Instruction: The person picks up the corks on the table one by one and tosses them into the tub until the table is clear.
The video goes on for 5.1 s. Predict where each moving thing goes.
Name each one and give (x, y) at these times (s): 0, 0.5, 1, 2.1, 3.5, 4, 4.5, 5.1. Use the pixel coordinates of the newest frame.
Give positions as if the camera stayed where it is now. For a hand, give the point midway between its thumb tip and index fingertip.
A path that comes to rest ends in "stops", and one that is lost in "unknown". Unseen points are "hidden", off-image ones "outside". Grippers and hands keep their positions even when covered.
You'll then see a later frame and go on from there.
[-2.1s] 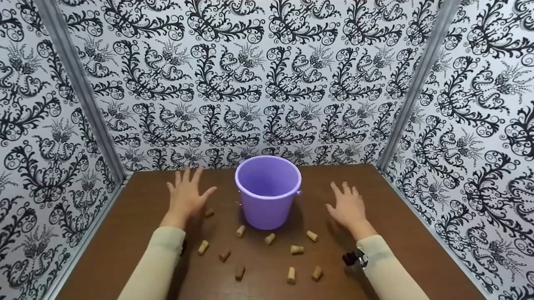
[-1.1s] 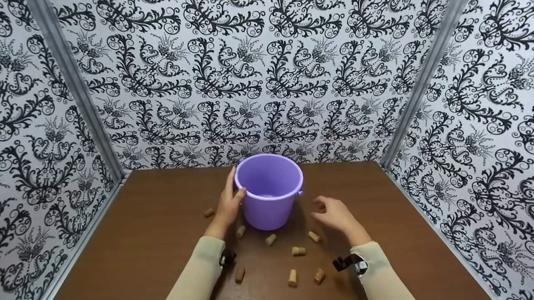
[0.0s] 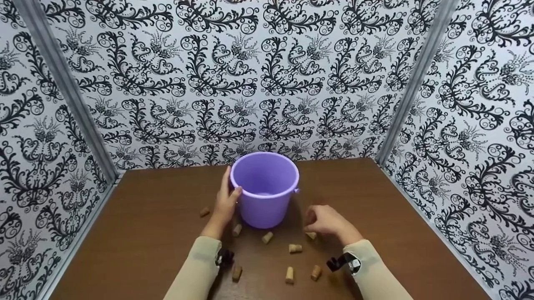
tan cork: (311, 235) hidden hidden (301, 224) (312, 192) (314, 184) (309, 178) (296, 173)
right hand: (308, 227) (307, 234) (310, 238) (303, 227) (313, 197) (314, 188) (310, 182) (296, 177)

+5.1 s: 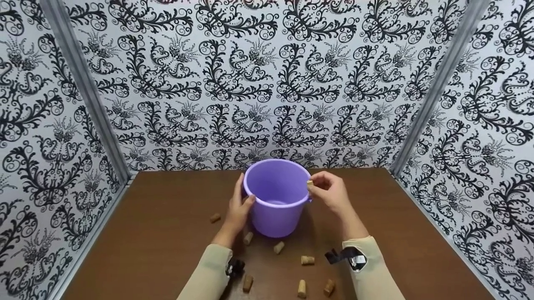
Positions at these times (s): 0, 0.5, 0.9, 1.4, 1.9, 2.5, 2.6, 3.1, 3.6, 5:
tan cork: (310, 182) (302, 175) (292, 168) (281, 165) hidden hidden hidden hidden hidden hidden
right hand: (310, 186) (302, 179) (293, 171) (282, 168) (274, 174) (279, 175) (281, 174) (295, 183) (301, 201) (318, 272)

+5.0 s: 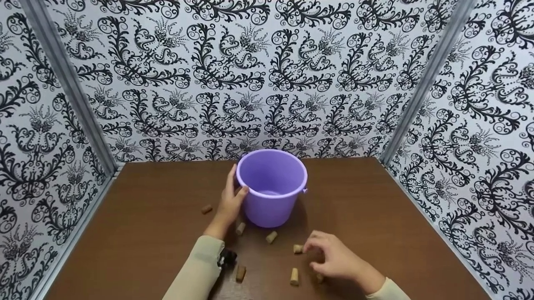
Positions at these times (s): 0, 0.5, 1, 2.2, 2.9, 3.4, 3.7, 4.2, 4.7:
brown cork: (320, 277) (320, 277) (320, 277) (317, 270) (319, 231) (315, 202) (315, 185) (300, 172) (287, 164)
right hand: (310, 261) (316, 276) (315, 281) (316, 276) (314, 237) (307, 206) (306, 189) (292, 175) (281, 169)

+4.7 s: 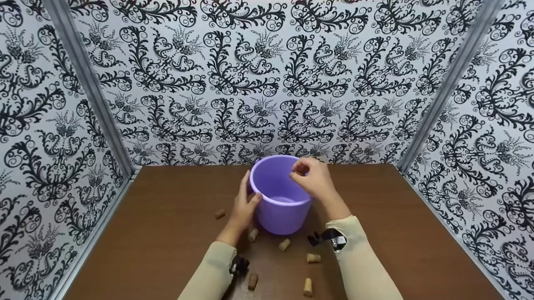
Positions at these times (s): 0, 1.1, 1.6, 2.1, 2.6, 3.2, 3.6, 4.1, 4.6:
right hand: (295, 175) (292, 172) (291, 165) (299, 175) (309, 206) (297, 241) (302, 246) (306, 257) (308, 262)

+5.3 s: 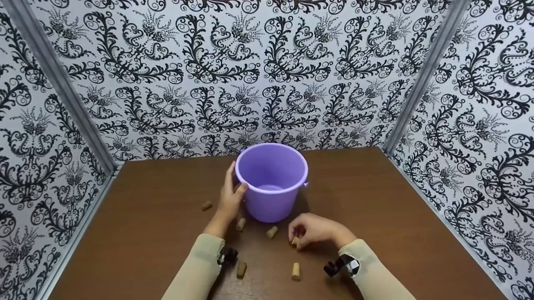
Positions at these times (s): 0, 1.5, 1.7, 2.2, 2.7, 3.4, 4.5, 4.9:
tan cork: (296, 242) (289, 171) (285, 153) (278, 153) hidden hidden hidden hidden
right hand: (297, 248) (290, 177) (284, 158) (278, 158) (272, 162) (286, 174) (294, 258) (294, 267)

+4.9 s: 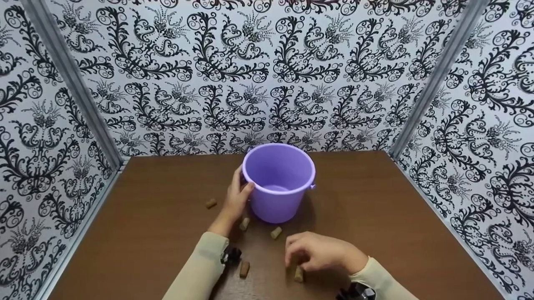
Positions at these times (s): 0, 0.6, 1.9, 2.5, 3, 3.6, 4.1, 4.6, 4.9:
light tan cork: (299, 273) (299, 273) (299, 276) (296, 277) (292, 273) (285, 260) (279, 242) (274, 214) (280, 198)
right hand: (297, 269) (297, 276) (301, 282) (297, 283) (293, 279) (284, 265) (278, 247) (273, 219) (278, 202)

